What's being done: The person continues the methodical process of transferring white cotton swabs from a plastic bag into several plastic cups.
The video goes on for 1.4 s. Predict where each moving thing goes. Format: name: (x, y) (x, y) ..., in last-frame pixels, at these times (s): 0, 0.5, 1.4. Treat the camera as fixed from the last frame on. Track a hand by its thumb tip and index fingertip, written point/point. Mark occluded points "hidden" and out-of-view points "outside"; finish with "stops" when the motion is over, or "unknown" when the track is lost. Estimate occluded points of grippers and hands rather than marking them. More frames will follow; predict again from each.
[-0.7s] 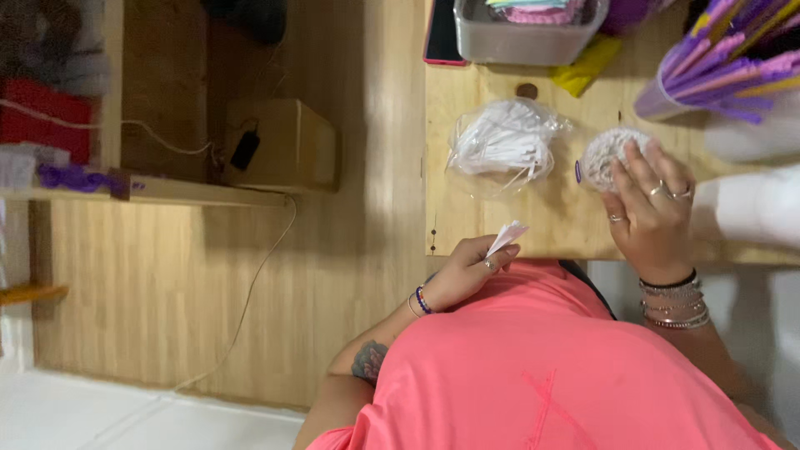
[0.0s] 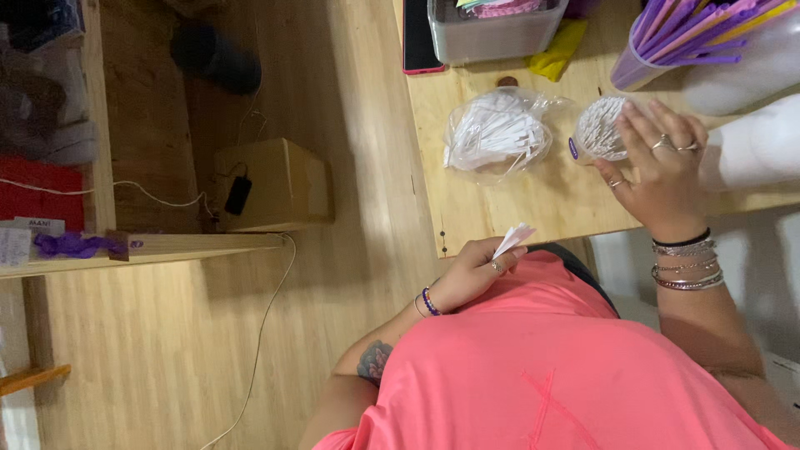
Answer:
plastic cup of white cotton swabs: (606, 130) (604, 133) (578, 106)
small bunch of white cotton swabs: (512, 240) (527, 220) (513, 200)
left hand: (521, 251)/(510, 272) (538, 231)/(531, 253) (530, 203)/(523, 234)
right hand: (594, 158)/(617, 119) (577, 154)/(610, 103) (550, 126)/(590, 62)

